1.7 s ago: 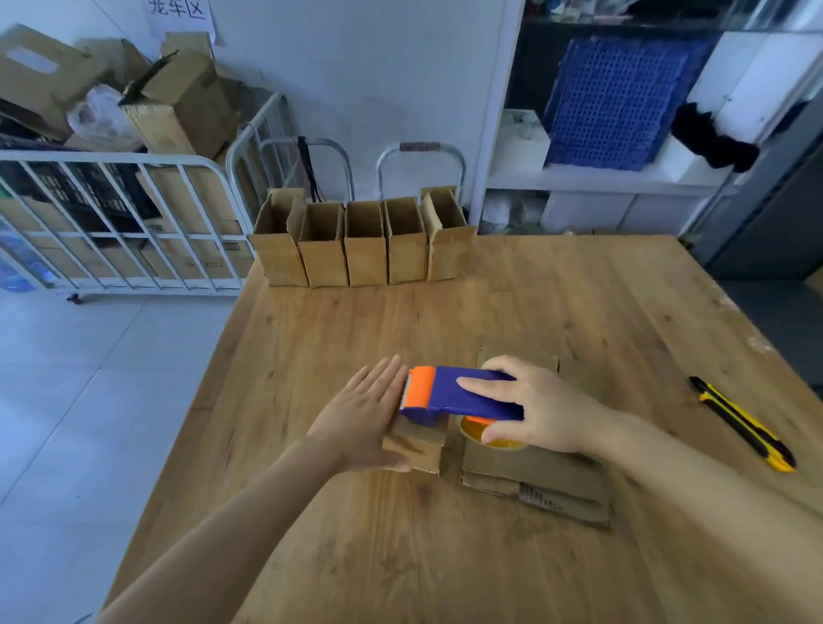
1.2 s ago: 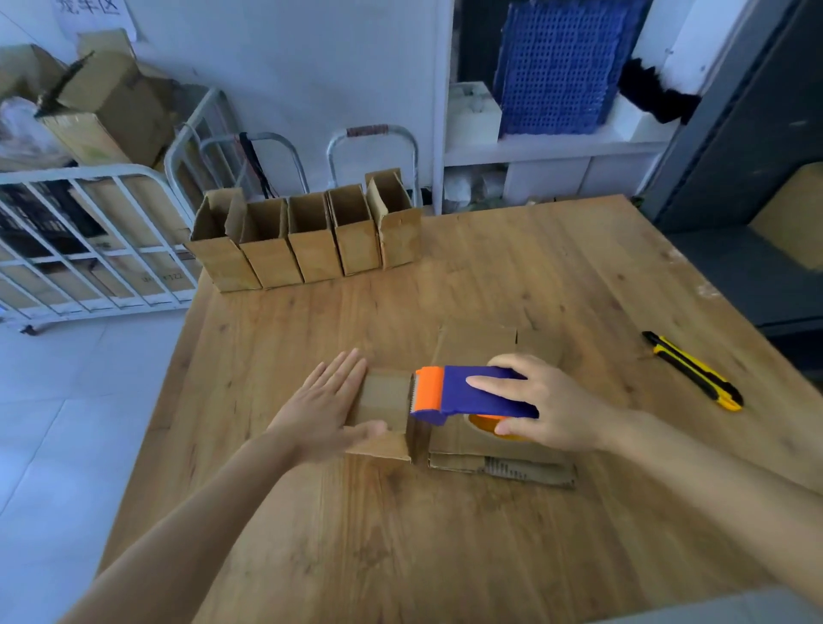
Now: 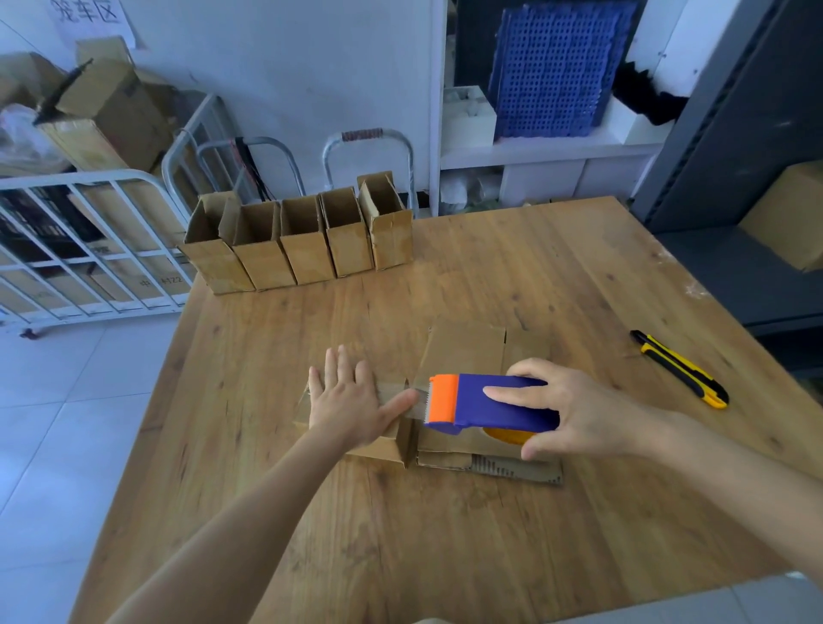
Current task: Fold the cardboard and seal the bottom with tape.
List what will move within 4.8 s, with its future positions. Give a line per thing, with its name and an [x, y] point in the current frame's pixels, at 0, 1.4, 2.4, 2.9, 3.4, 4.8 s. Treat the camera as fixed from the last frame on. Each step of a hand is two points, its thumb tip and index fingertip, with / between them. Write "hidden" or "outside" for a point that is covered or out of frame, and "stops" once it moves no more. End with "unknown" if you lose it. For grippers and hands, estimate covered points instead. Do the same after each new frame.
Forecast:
blue and orange tape dispenser: [490, 408] [500, 382] [513, 374] stops
small brown cardboard box: [356, 423] [355, 422] [355, 416] [367, 412] [348, 396] [255, 326]
left hand: [415, 389]/[365, 361] [385, 376]/[356, 345] [322, 393]/[309, 396] [329, 399]/[307, 369] [331, 446]/[267, 391] [193, 377]/[180, 329]
right hand: [515, 447]/[480, 383] [513, 376]/[506, 375] [395, 410]/[386, 411] [403, 380]/[396, 396] [373, 432]/[390, 400] [215, 347]/[260, 299]

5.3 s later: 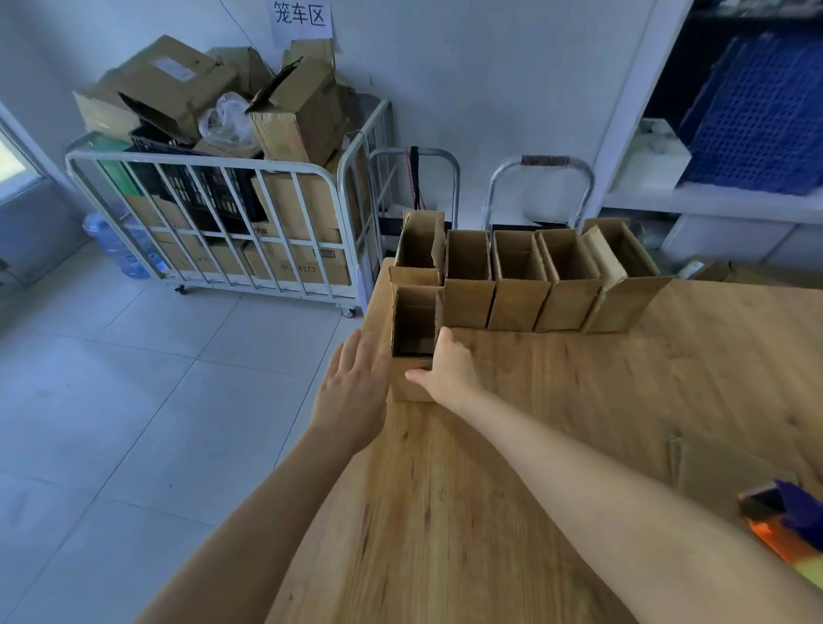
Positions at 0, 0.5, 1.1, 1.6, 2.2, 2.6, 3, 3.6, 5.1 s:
blue and orange tape dispenser: [791, 528] [791, 528] [783, 549] outside outside outside stops
small brown cardboard box: [733, 486] [733, 486] [733, 486] [733, 486] [785, 524] [794, 528] [783, 503] [691, 465] [609, 531]
left hand: [381, 395]/[385, 339] [540, 463]/[529, 393] [804, 591]/[757, 523] outside/[799, 565] [801, 572]/[772, 523] [774, 557]/[760, 519] [799, 552]/[754, 523] [741, 466]/[695, 468] [688, 599]/[588, 508]
right hand: [408, 371]/[435, 335] [578, 431]/[599, 379] outside outside outside outside outside outside [748, 596]/[695, 541]

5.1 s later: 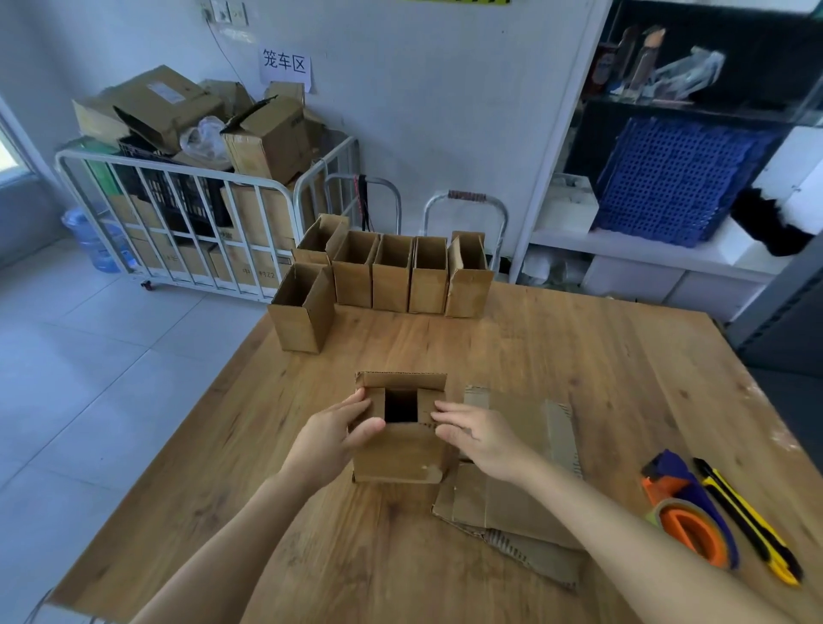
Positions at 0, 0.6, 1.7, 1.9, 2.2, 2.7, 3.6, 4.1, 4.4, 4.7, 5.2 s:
blue and orange tape dispenser: [687, 511] [687, 511] [687, 511] [687, 511] [687, 511] [675, 512] [665, 489] [626, 403] [592, 399] [604, 403] [610, 402]
small brown cardboard box: [401, 427] [405, 433] [492, 425] [517, 442] [519, 447] [514, 441] [515, 442] [519, 444] [522, 454] [523, 458] [518, 451]
left hand: [385, 418]/[369, 393] [388, 418]/[385, 405] [511, 451]/[521, 369] [541, 461]/[559, 386] [534, 440]/[555, 397] [530, 447]/[552, 393] [525, 461]/[548, 396] [524, 467]/[547, 397] [524, 470]/[548, 399] [541, 447]/[546, 399] [527, 373]/[532, 384]
right hand: [432, 427]/[428, 411] [446, 436]/[441, 420] [546, 426]/[556, 390] [584, 449]/[594, 408] [581, 463]/[594, 422] [700, 504]/[689, 489] [687, 499]/[677, 490] [644, 410]/[644, 369] [612, 416]/[603, 366] [622, 431]/[611, 373] [637, 440]/[612, 375]

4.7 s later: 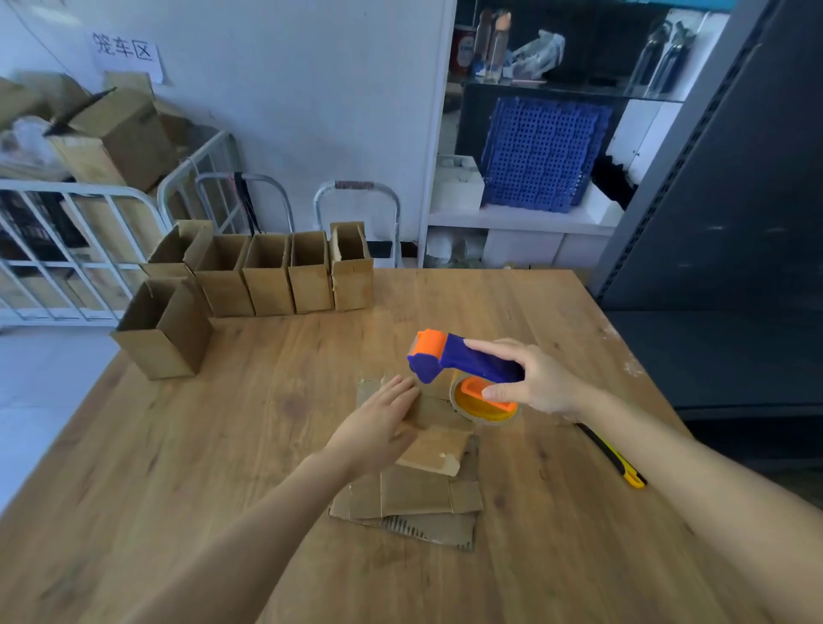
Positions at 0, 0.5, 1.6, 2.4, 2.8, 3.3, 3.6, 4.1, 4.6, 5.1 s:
blue and orange tape dispenser: [468, 371] [472, 369] [470, 373] [480, 384] [463, 384] [459, 387] [459, 385] [460, 384] [493, 391] [519, 411]
left hand: [417, 425]/[419, 378] [394, 357]/[404, 366] [395, 369]/[390, 382] [388, 382]/[377, 387] [395, 407]/[368, 379] [363, 374]/[363, 387] [376, 382]/[377, 398] [372, 397]/[393, 384] [402, 440]/[410, 357] [450, 459]/[464, 364]
right hand: [480, 394]/[465, 342] [490, 400]/[465, 344] [478, 389]/[458, 359] [490, 397]/[471, 369] [473, 394]/[454, 369] [469, 398]/[449, 375] [469, 397]/[452, 372] [468, 395]/[452, 371] [505, 411]/[484, 382] [537, 433]/[514, 399]

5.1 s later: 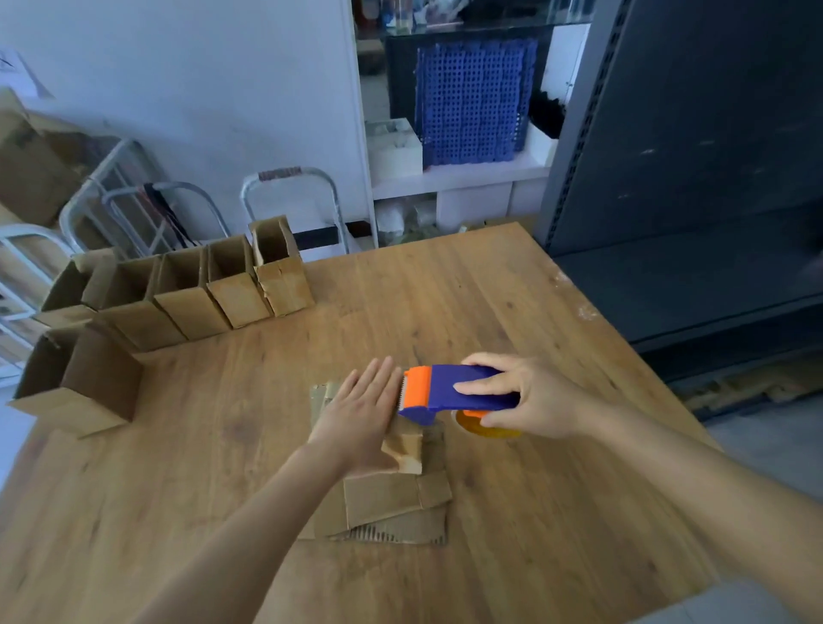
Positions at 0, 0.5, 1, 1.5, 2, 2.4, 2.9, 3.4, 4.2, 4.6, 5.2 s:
blue and orange tape dispenser: [459, 396] [497, 411] [491, 422] [478, 421] [480, 428] [511, 435] [511, 442] [527, 436] stops
small brown cardboard box: [381, 434] [385, 428] [384, 426] [384, 426] [385, 425] [386, 425] [389, 424] [384, 425] [383, 426] [377, 402] [374, 420]
left hand: [406, 455]/[401, 355] [417, 468]/[402, 359] [439, 407]/[410, 367] [435, 414]/[412, 369] [433, 413]/[413, 369] [432, 414]/[412, 371] [417, 388]/[403, 364] [404, 396]/[339, 373] [357, 369]/[341, 401] [359, 408]/[307, 370] [332, 470]/[317, 425]
right hand: [482, 414]/[454, 383] [529, 436]/[502, 402] [525, 431]/[485, 409] [506, 418]/[469, 409] [503, 434]/[475, 414] [535, 429]/[514, 410] [536, 433]/[537, 400] [438, 404]/[424, 398] [425, 398]/[422, 415] [416, 401]/[419, 393] [417, 461]/[425, 424]

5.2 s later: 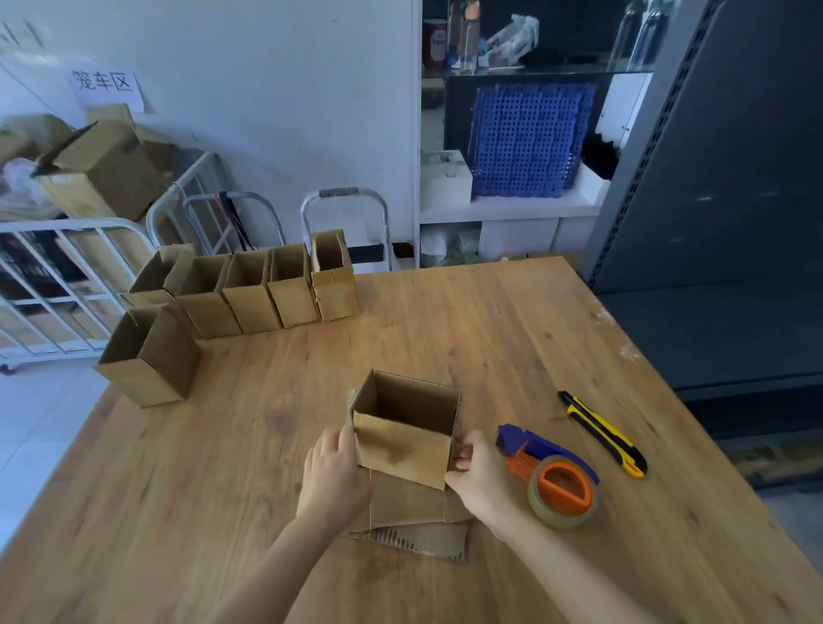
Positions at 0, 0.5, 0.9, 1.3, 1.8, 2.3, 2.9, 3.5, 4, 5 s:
small brown cardboard box: [405, 428] [407, 428] [374, 422] [299, 402] [227, 380] [204, 349] stops
cardboard box with pale flaps: hidden hidden hidden [415, 424] [415, 424] [415, 424] [415, 424] [402, 426] [402, 396] [369, 436]
left hand: [362, 468]/[352, 424] [354, 462]/[337, 399] [324, 480]/[301, 415] [259, 455]/[232, 395] [178, 425]/[158, 374] [147, 414]/[129, 369] [218, 413]/[211, 369] [360, 427]/[349, 419] [349, 376]/[362, 360] [316, 400]/[262, 377]
right hand: [444, 472]/[455, 437] [445, 440]/[442, 375] [398, 436]/[399, 377] [307, 414]/[317, 358] [197, 394]/[246, 344] [177, 362]/[216, 321] [267, 369]/[284, 334] [442, 416]/[450, 407] [441, 401]/[456, 381] [426, 417]/[423, 411]

